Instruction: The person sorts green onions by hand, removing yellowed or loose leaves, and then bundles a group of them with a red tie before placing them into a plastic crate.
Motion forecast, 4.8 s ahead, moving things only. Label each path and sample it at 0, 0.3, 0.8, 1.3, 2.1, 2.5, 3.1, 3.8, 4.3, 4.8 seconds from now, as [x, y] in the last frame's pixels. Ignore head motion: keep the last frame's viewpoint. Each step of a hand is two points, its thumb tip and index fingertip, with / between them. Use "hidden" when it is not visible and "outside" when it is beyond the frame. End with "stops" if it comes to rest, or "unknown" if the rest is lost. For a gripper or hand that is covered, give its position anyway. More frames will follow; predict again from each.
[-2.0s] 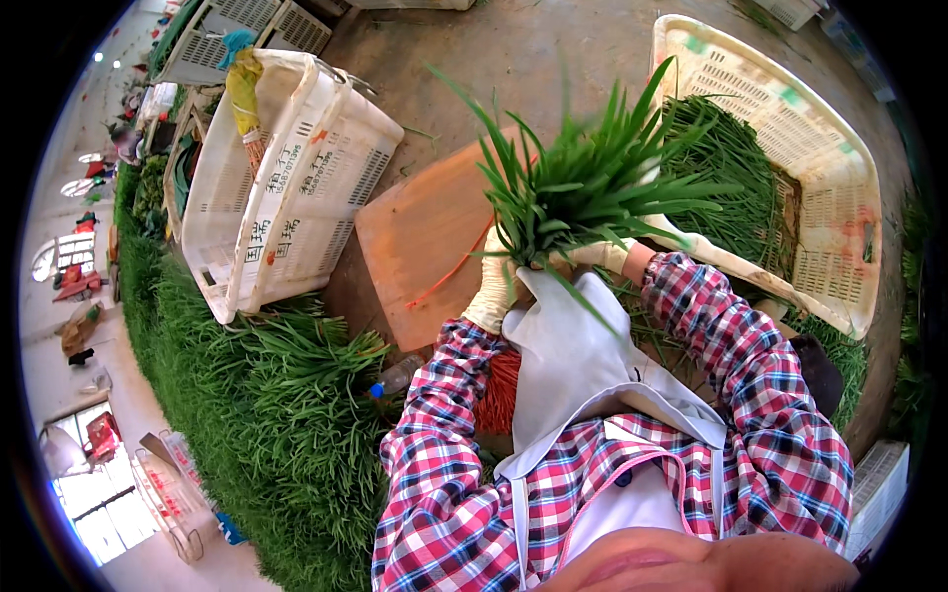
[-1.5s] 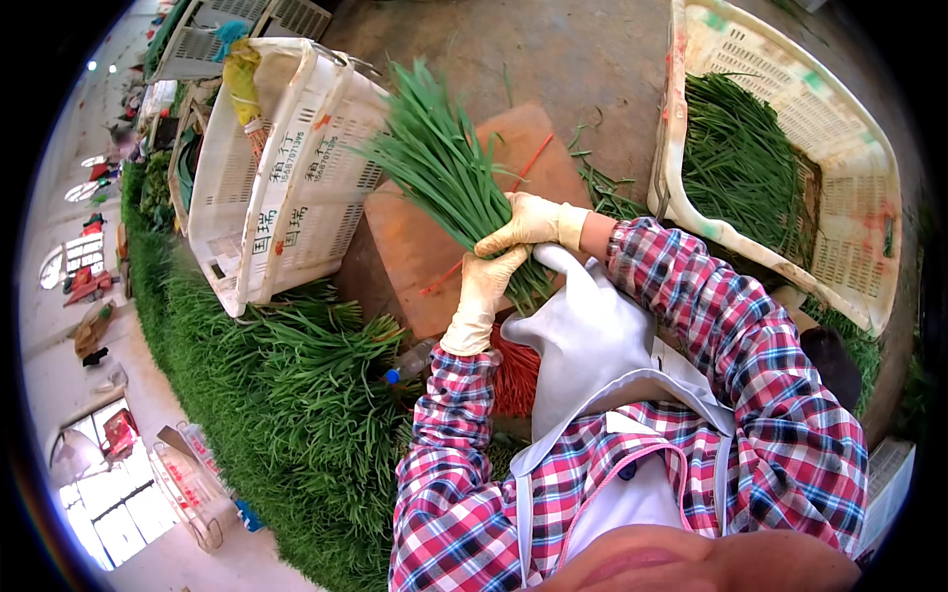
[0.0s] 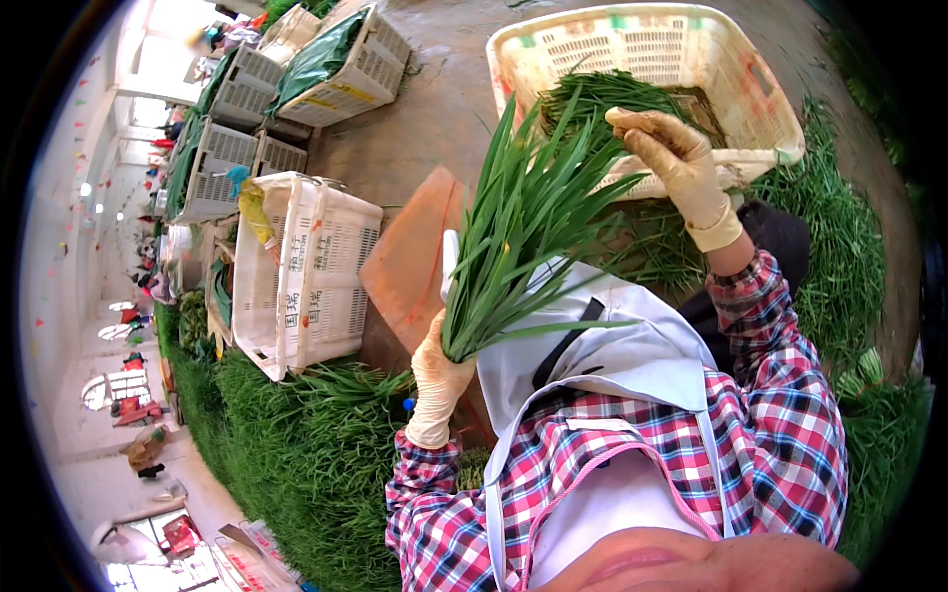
bunch of green onions: [511, 244] [519, 255] [521, 263] [527, 268] [521, 273] [510, 270] [518, 274] [533, 297] stops
right hand: [635, 149]/[623, 124] [598, 232]/[586, 213] [590, 243]/[578, 240] [602, 292]/[580, 272] [564, 295]/[534, 285] [626, 242]/[622, 224] [576, 324]/[576, 310] [650, 267]/[647, 244] [606, 286]/[605, 275] [606, 331]/[611, 317]

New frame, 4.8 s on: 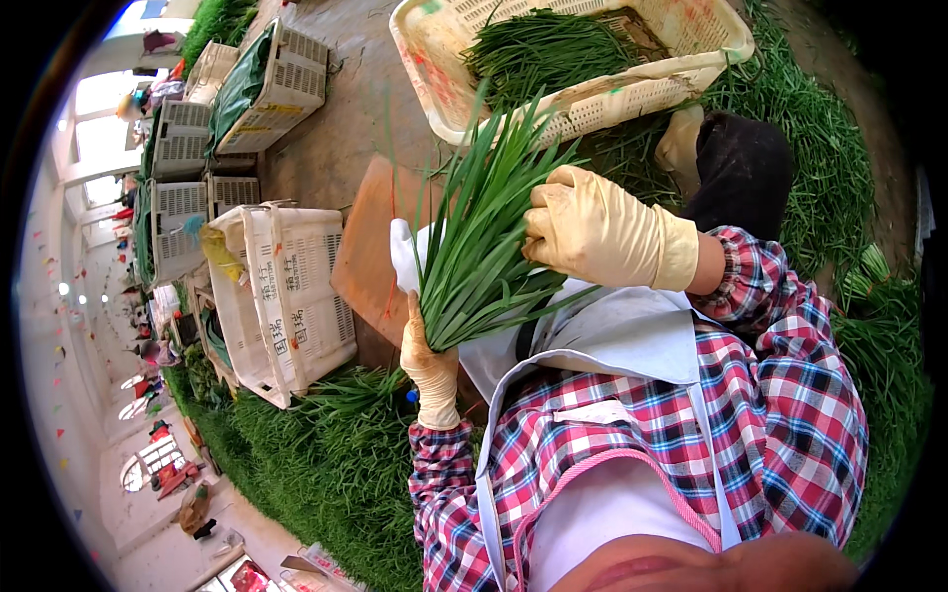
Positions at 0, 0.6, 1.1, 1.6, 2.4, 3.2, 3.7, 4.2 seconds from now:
bunch of green onions: [481, 252] [267, 269] [380, 279] [345, 283] stops
left hand: [445, 325]/[410, 293] [340, 274]/[345, 275] [402, 322]/[419, 333] [480, 206]/[472, 185] [546, 211]/[533, 177] [556, 215]/[540, 175] stops
right hand: [550, 266]/[551, 251] [630, 130]/[609, 100] [683, 151]/[661, 134] [616, 118]/[607, 115] [543, 66]/[530, 37] [555, 96]/[536, 77] [565, 120]/[528, 86] [566, 117]/[547, 109]

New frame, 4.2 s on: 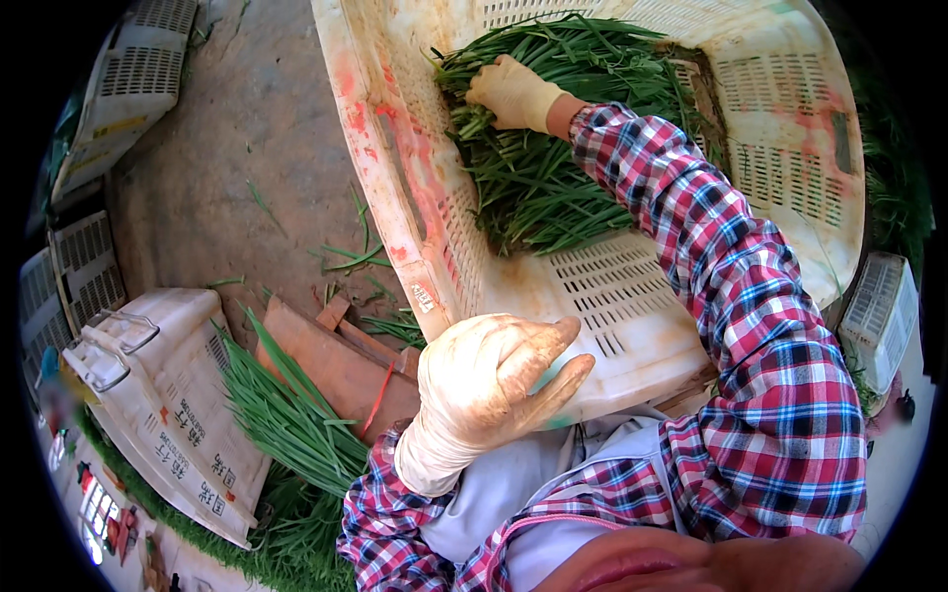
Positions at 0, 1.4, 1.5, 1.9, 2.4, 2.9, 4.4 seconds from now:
bunch of green onions: [541, 67] [781, 113] [766, 101] [572, 255] [599, 179] [514, 255] [529, 396]
left hand: [569, 358]/[569, 329] [509, 251]/[500, 227] [527, 249]/[538, 225] [567, 300]/[583, 278] [575, 279]/[555, 231] [493, 246]/[511, 237] [548, 461]/[542, 419]
right hand: [497, 113]/[474, 98] [754, 151]/[763, 136] [704, 250]/[697, 236] [568, 378]/[570, 372] [572, 295]/[564, 215] [515, 289]/[505, 253] [687, 318]/[662, 295]

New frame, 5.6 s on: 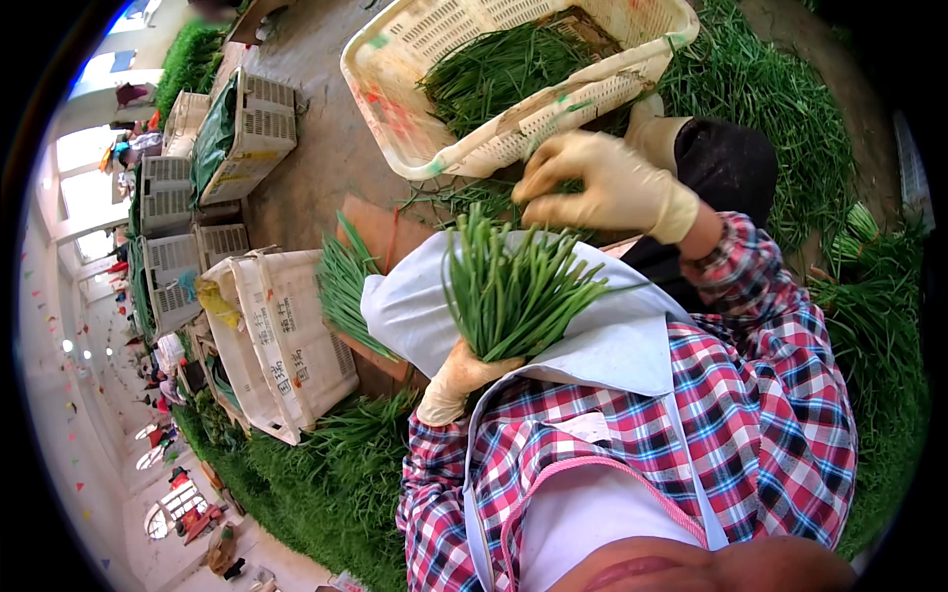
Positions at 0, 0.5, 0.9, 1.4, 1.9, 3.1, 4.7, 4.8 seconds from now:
bunch of green onions: [507, 296] [485, 296] [491, 295] [492, 282] [516, 284] [527, 271] stops
left hand: [522, 365]/[515, 324] [508, 358]/[506, 324] [511, 359]/[511, 320] [509, 352]/[516, 321] [532, 333]/[528, 291] [542, 330]/[533, 302] stops
right hand: [534, 218]/[533, 203] [567, 144]/[553, 142] [535, 199]/[515, 186] [568, 117]/[557, 128] [508, 252]/[492, 255] [531, 223]/[537, 207] [500, 228]/[487, 224] [503, 220]/[494, 215]

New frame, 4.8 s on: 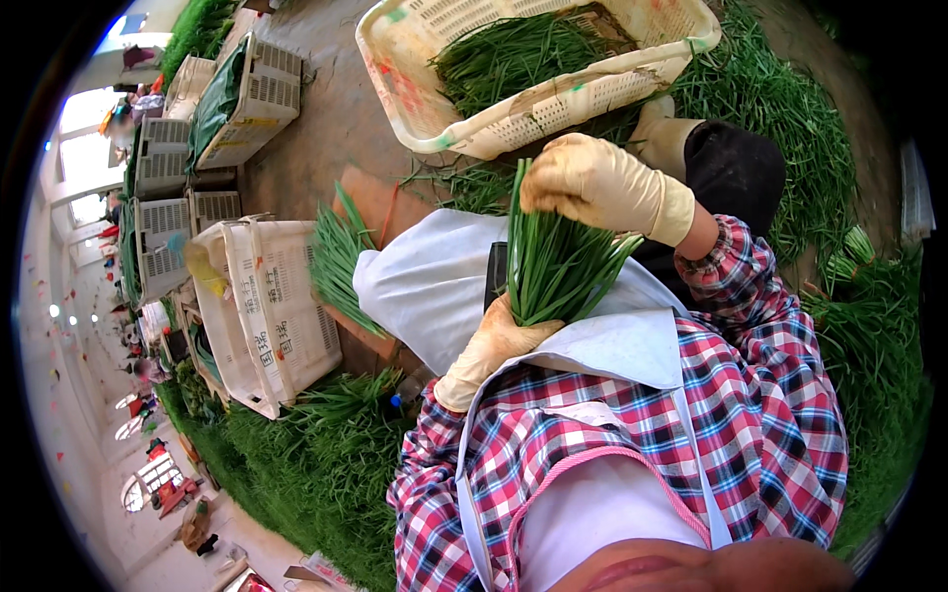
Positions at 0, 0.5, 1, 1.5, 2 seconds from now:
bunch of green onions: [555, 266] [553, 263] [522, 249] [541, 188] [530, 231]
left hand: [562, 323]/[547, 295] [563, 325]/[553, 293] [553, 307]/[542, 281] [516, 255]/[482, 190] [500, 297]/[478, 236]
right hand: [540, 209]/[530, 203] [532, 188]/[533, 178] [546, 237]/[554, 226] [530, 216]/[499, 192] [545, 244]/[487, 199]

